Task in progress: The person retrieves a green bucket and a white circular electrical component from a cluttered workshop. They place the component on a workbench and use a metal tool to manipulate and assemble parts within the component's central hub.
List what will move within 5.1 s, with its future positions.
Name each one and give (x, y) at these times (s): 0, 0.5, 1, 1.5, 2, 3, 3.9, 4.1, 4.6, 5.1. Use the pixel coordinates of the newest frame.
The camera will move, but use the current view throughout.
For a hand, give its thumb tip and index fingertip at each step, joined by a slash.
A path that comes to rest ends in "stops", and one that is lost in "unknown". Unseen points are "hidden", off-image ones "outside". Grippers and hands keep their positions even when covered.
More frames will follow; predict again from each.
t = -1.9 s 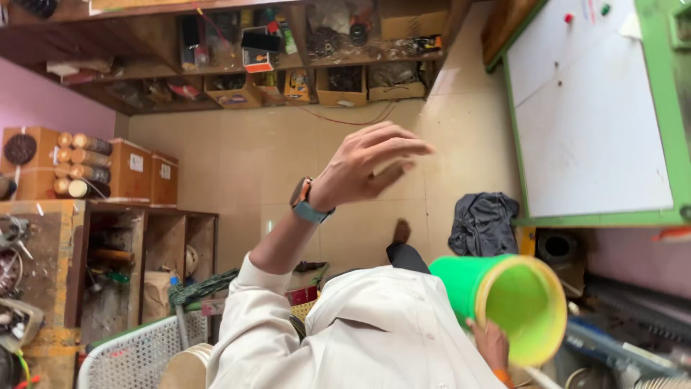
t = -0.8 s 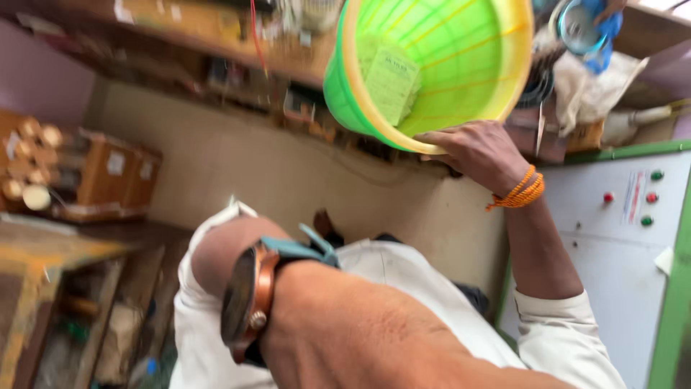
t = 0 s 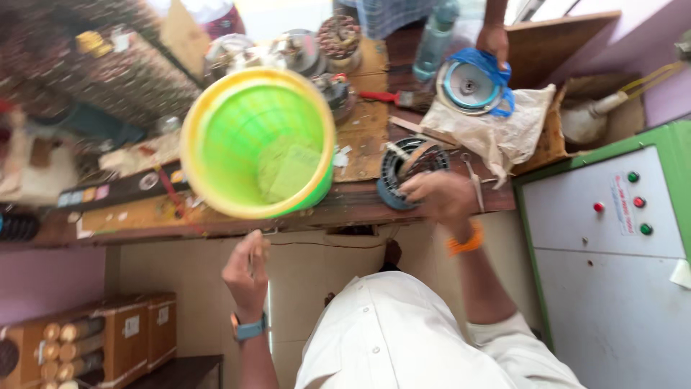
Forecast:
white round motor cover with blue ring: (471, 83) (471, 83) (465, 96) (491, 78) (555, 91) (521, 266) (508, 303) (503, 311) (429, 222) (403, 184)
black motor housing with copper stator: (413, 170) (413, 170) (413, 170) (413, 170) (413, 170) (408, 181) (374, 131) (372, 134) (371, 146) (371, 146)
left hand: (255, 251)/(257, 246) (324, 314)/(326, 305) (335, 302)/(335, 303) (311, 306)/(320, 308) (341, 272)/(344, 267) (385, 163)/(391, 175) (338, 124)/(347, 122) (339, 128)/(348, 131) (329, 158)/(342, 155) (324, 309)/(323, 309)
right hand: (442, 191)/(417, 195) (481, 106)/(482, 102) (466, 132)/(463, 117) (505, 89)/(513, 79) (578, 117)/(595, 103) (529, 287)/(535, 272) (511, 326)/(513, 309) (512, 334)/(509, 317) (439, 264)/(427, 241) (417, 215)/(409, 208)

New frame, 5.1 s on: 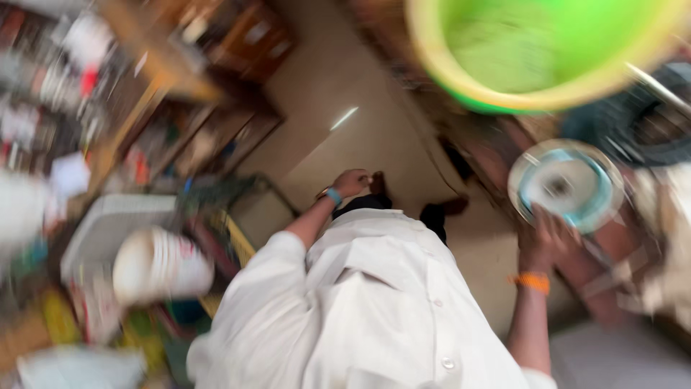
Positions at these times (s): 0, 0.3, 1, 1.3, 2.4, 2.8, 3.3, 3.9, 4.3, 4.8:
white round motor cover with blue ring: (564, 187) (559, 186) hidden hidden (530, 188) stops
metal bearing puller with cross handle: hidden hidden hidden hidden hidden (187, 145) (331, 192) (434, 208) stops
short steel rod: hidden hidden hidden hidden hidden hidden hidden hidden (557, 247) (575, 229)
left hand: (376, 179)/(375, 177) (339, 190)/(340, 188) (203, 178)/(206, 178) (178, 152)/(184, 160) (169, 126)/(178, 132) (186, 132)/(195, 137) (329, 202)/(333, 197) (422, 217)/(434, 213) (428, 216)/(440, 207) (431, 219)/(438, 215)
right hand: (528, 218)/(532, 206) (517, 187)/(514, 181) (328, 144)/(334, 146) (343, 149)/(349, 145) (294, 212)/(297, 206) (301, 225)/(306, 221) (329, 231)/(326, 224) (393, 282)/(394, 274) (553, 241)/(545, 234) (513, 257)/(510, 249)

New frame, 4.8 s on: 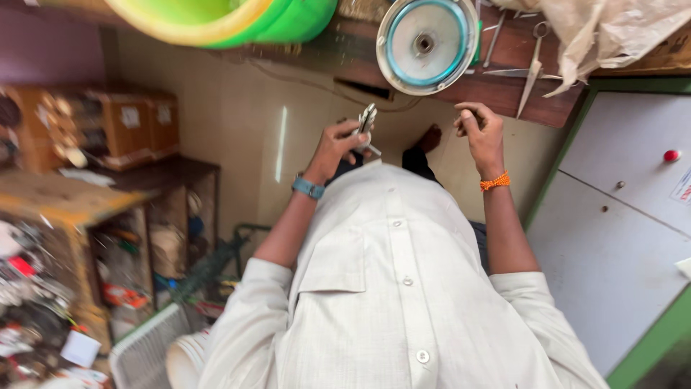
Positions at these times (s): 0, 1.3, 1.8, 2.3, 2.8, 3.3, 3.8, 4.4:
white round motor cover with blue ring: (426, 43) (447, 134) (502, 140) (503, 130) (461, 138) (433, 123) (446, 119) (445, 127)
metal bearing puller with cross handle: (365, 124) (319, 153) (335, 159) (326, 158) (322, 152) (303, 162) (310, 164) (311, 164)
left hand: (364, 137)/(371, 129) (318, 158)/(327, 156) (334, 161)/(342, 161) (326, 160)/(334, 159) (321, 156)/(330, 154) (300, 162)/(309, 160) (309, 166)/(317, 165) (309, 166)/(318, 164)
right hand: (464, 111)/(457, 107) (476, 167)/(519, 140) (505, 181)/(570, 167) (508, 178)/(574, 160) (495, 166)/(524, 142) (466, 146)/(496, 125) (482, 146)/(513, 125) (481, 156)/(513, 127)

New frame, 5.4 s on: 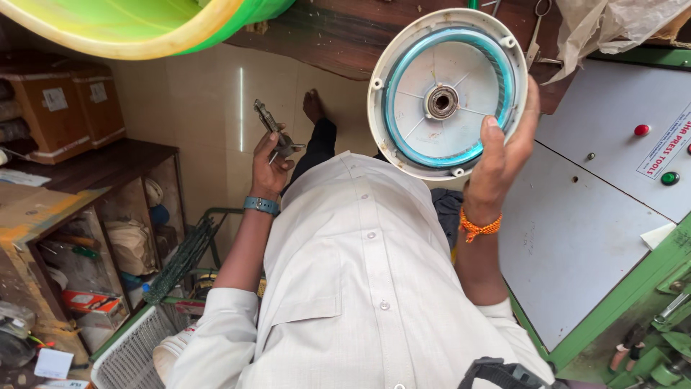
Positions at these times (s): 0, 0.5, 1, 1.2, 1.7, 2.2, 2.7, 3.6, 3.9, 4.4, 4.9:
white round motor cover with blue ring: (447, 96) (488, 129) (474, 140) (457, 140) (416, 70) (400, 39) stops
metal bearing puller with cross handle: (274, 130) (283, 135) (299, 137) (296, 139) (292, 128) (319, 108) (368, 95) (357, 96) (384, 102) (391, 98) (408, 97)
left hand: (273, 134)/(282, 127) (282, 138)/(294, 134) (301, 141)/(306, 136) (298, 141)/(304, 138) (293, 131)/(293, 124) (325, 120)/(321, 104) (372, 106)/(367, 89) (361, 105)/(358, 98) (378, 116)/(373, 94) (381, 108)/(371, 75) (321, 66)/(369, 47)
right hand: (490, 124)/(526, 76) (520, 163)/(583, 128) (520, 158)/(560, 114) (513, 153)/(534, 110) (451, 77)/(469, 47) (451, 59)/(458, 33) (403, 84)/(394, 72) outside (386, 110)/(392, 88) (408, 94)/(406, 88) (423, 101)/(419, 91)

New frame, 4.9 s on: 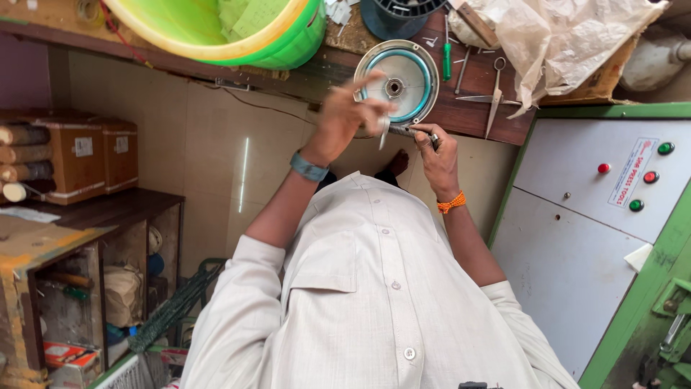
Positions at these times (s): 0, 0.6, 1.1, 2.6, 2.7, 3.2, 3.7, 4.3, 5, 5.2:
metal bearing puller with cross handle: (404, 131) (407, 132) (408, 130) (409, 134) (401, 136) (405, 143) (445, 139) (467, 164) (459, 165) (439, 161)
small round metal nut: hidden hidden hidden (384, 125) (377, 129) (380, 138) (424, 126) (456, 148) (448, 148) (420, 149)
long dark metal bar: hidden hidden hidden (429, 169) (423, 171) (425, 173) (450, 176) (457, 202) (448, 202) (443, 195)
left hand: (338, 94)/(374, 82) (301, 70)/(336, 62) (328, 66)/(359, 70) (370, 102)/(378, 93) (394, 107)/(404, 88) (382, 97)/(401, 101) (368, 87)/(391, 84) (367, 102)/(372, 100) (370, 99)/(381, 90) (398, 112)/(405, 107)
right hand: (416, 131)/(412, 127) (420, 134)/(418, 131) (424, 131)/(419, 127) (414, 138)/(412, 133) (408, 139)/(407, 135) (410, 144)/(407, 141) (449, 142)/(446, 139) (472, 170)/(467, 169) (464, 170)/(460, 169) (444, 164)/(440, 160)

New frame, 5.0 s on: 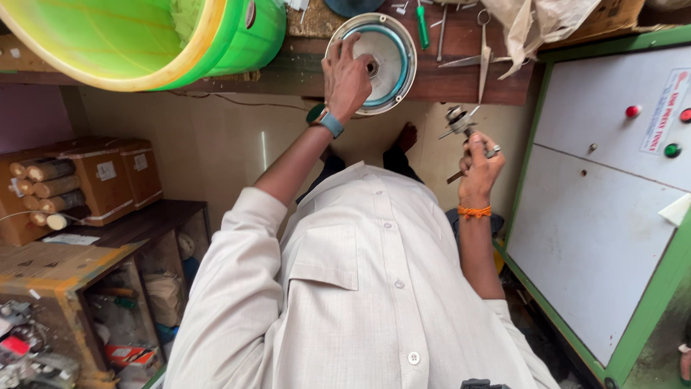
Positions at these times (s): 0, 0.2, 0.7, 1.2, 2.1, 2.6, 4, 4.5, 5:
metal bearing puller with cross handle: (469, 131) (446, 130) (432, 110) (428, 115) (429, 106) (464, 91) (516, 187) (476, 210) (478, 84)
small round metal nut: (455, 115) (424, 121) (404, 100) (400, 107) (393, 95) (336, 46) (313, 65) stops
long dark metal bar: (462, 172) (454, 166) (444, 148) (444, 154) (459, 141) (467, 134) hidden hidden hidden
left hand: (363, 75)/(374, 64) (393, 85)/(401, 78) (383, 88)/(395, 59) (398, 123)/(406, 94) (398, 87)/(398, 91) (345, 55)/(344, 41) (353, 60)/(373, 50) (366, 144)/(374, 142) (310, 142)/(316, 136)
right hand: (475, 135)/(471, 135) (451, 133)/(447, 129) (437, 113)/(431, 110) (437, 118)/(429, 116) (429, 112)/(437, 103) (472, 89)/(464, 93) (523, 190)/(515, 195) (475, 212)/(484, 207) (473, 81)/(486, 79)

